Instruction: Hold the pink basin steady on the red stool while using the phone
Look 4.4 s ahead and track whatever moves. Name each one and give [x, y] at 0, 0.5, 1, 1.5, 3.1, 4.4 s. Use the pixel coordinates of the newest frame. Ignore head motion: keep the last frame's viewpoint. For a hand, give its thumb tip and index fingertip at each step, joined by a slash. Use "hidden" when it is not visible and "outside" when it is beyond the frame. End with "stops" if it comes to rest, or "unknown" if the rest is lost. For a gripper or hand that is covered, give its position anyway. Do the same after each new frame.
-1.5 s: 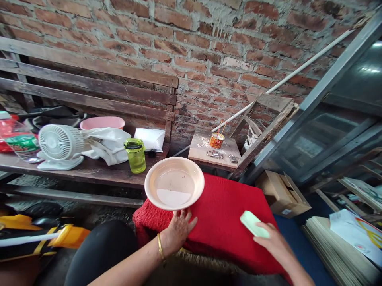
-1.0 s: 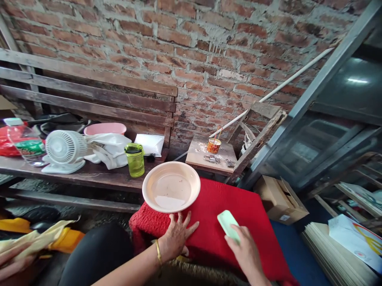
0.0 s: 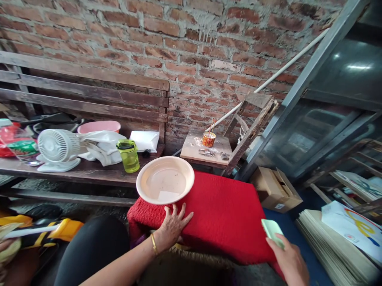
pale green phone-shaped brush: [274, 234] [223, 210] [237, 207] [274, 215] hidden [290, 231]
left hand: [184, 243]/[193, 213] [186, 240]/[194, 213] [187, 239]/[195, 213] [186, 238]/[196, 213] [185, 239]/[194, 216] [184, 232]/[193, 214]
right hand: [270, 235]/[274, 236] [222, 217]/[223, 211] [235, 212]/[238, 210] [277, 222]/[277, 217] unknown

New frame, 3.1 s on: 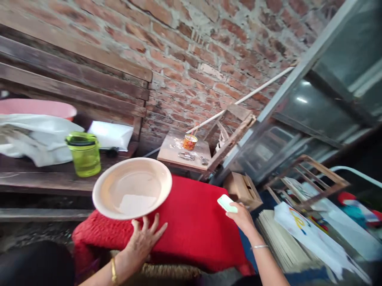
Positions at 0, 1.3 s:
left hand: [152, 254]/[166, 225] [151, 245]/[165, 224]

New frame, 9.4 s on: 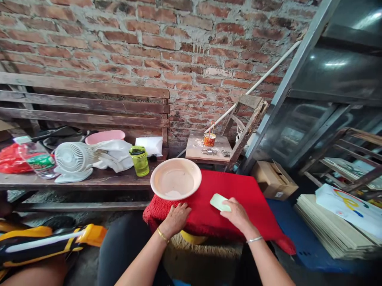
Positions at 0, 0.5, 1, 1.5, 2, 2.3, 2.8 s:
pale green phone-shaped brush: [221, 203] [223, 208] [218, 212] [212, 215] [206, 216] [203, 216] [301, 238]
left hand: [185, 215]/[191, 211] [184, 212]/[189, 210] [183, 212]/[189, 210] [179, 211]/[187, 206] [179, 210]/[185, 207] [189, 212]/[194, 211] [181, 213]/[186, 211]
right hand: [223, 212]/[223, 204] [225, 220]/[223, 213] unknown

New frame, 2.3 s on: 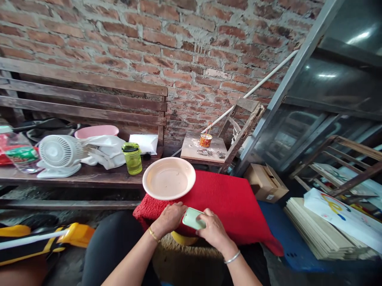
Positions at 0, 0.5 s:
pale green phone-shaped brush: [195, 218] [288, 241]
left hand: [180, 213]/[185, 213] [172, 214]/[177, 213]
right hand: [203, 233]/[199, 223] [287, 247]/[287, 243]

